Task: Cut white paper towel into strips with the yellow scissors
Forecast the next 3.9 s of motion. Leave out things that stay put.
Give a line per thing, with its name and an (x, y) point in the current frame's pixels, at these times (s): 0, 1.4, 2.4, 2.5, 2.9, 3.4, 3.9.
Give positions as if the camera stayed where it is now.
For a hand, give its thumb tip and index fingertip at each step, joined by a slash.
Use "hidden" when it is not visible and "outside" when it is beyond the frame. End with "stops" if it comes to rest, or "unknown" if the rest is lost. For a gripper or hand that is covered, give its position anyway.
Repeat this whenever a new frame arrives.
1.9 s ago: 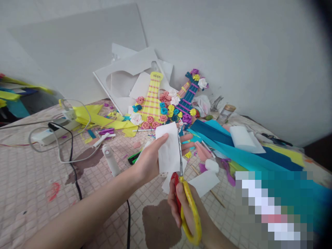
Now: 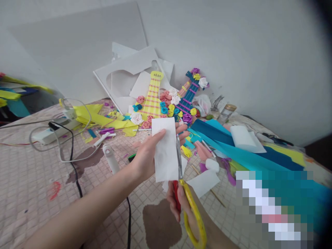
folded white paper towel piece: (165, 149) (166, 149) (167, 150) (168, 152) (168, 152) (167, 152) (169, 155)
left hand: (167, 129)/(178, 121) (168, 131)/(177, 122) (170, 131)/(180, 123) (171, 132)/(182, 125) (170, 134)/(181, 126) (170, 133)/(180, 125) (173, 136)/(184, 128)

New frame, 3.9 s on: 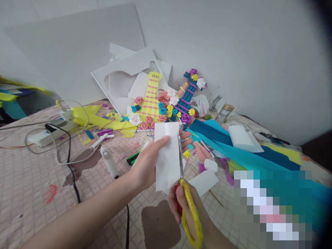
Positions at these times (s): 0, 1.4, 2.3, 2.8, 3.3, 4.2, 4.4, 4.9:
folded white paper towel piece: (168, 156) (166, 155) (168, 160) (168, 160) (168, 159) (169, 161) stops
left hand: (171, 137)/(181, 129) (167, 134)/(179, 128) (171, 139)/(184, 135) (171, 138)/(182, 133) (171, 138)/(184, 134) (174, 140)/(185, 135) (175, 139)/(186, 136) (176, 141)/(187, 138)

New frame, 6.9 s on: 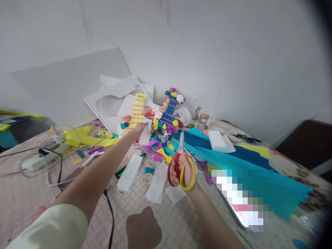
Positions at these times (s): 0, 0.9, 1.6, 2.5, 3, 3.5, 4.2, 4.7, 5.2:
yellow and red scissors: (181, 156) (177, 166) (176, 166) (166, 176) (161, 181) (161, 181) (156, 181) stops
folded white paper towel piece: (146, 132) (150, 157) (150, 163) (137, 152) stops
left hand: (150, 120)/(153, 122) (150, 141)/(159, 138) (151, 155)/(159, 151) (137, 143)/(144, 136) (145, 155)/(146, 138) stops
right hand: (185, 151)/(174, 165) (159, 172)/(168, 169) (157, 174)/(166, 170) unknown

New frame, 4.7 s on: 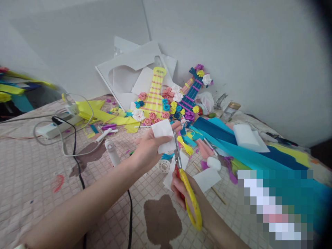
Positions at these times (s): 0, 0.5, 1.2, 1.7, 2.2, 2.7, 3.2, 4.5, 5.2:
yellow and red scissors: (181, 171) (181, 172) (181, 172) (180, 171) (179, 171) (180, 171) (201, 160) (237, 153) (230, 153)
folded white paper towel piece: (164, 136) (163, 136) (162, 135) (162, 135) (161, 135) (162, 134) (161, 134) (148, 150) (148, 150)
white paper towel strip: (170, 174) (170, 174) (170, 174) (170, 174) (170, 174) (170, 174) (170, 174) (174, 167) (176, 152)
left hand: (175, 138)/(177, 121) (176, 138)/(177, 120) (175, 139)/(177, 120) (174, 138)/(178, 121) (172, 138)/(175, 119) (171, 137)/(171, 117) (165, 127)/(169, 128) (177, 164)/(173, 168) (179, 145)/(173, 146)
right hand: (170, 176)/(174, 182) (170, 177)/(174, 183) (169, 177)/(172, 183) (170, 178)/(172, 183) (169, 177)/(173, 187) (172, 175)/(176, 191) (200, 158)/(190, 169) (245, 148)/(221, 158) (224, 149)/(213, 157)

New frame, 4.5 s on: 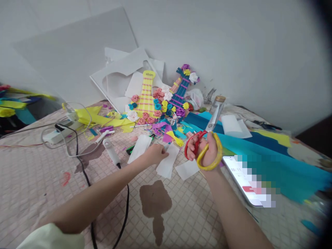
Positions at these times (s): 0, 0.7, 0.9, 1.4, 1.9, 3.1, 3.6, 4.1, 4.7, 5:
yellow and red scissors: (207, 136) (203, 137) (192, 141) (184, 145) (182, 146) (174, 155) stops
white paper towel strip: (168, 159) (166, 143) (164, 140) (162, 140) (154, 133) (156, 135) stops
left hand: (168, 154)/(165, 158) (165, 136)/(161, 138) (164, 133)/(160, 133) (166, 126)/(170, 124) (158, 119)/(164, 115) (158, 120)/(166, 118) stops
right hand: (211, 131)/(198, 142) (198, 134)/(193, 143) (176, 144)/(183, 147) (168, 153)/(178, 152) (170, 152)/(173, 156) (164, 161)/(166, 163) (162, 158)/(168, 165) (163, 160)/(170, 166) stops

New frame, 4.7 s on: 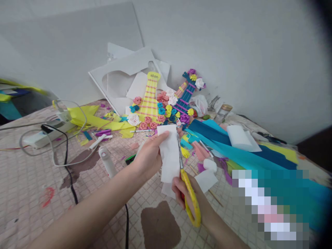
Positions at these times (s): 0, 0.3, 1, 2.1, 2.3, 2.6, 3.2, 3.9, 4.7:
left hand: (171, 133)/(178, 129) (170, 133)/(178, 129) (171, 133)/(179, 130) (173, 135)/(182, 132) (173, 135)/(182, 133) (175, 136)/(183, 134) (175, 135)/(182, 134) (177, 137)/(179, 140) (173, 133)/(181, 131)
right hand: (171, 178)/(178, 188) (171, 178)/(178, 188) (172, 176)/(178, 187) (172, 174)/(176, 188) (173, 175)/(177, 188) (174, 174)/(180, 186) (175, 173)/(181, 186) (177, 174)/(181, 186) (174, 176)/(181, 188)

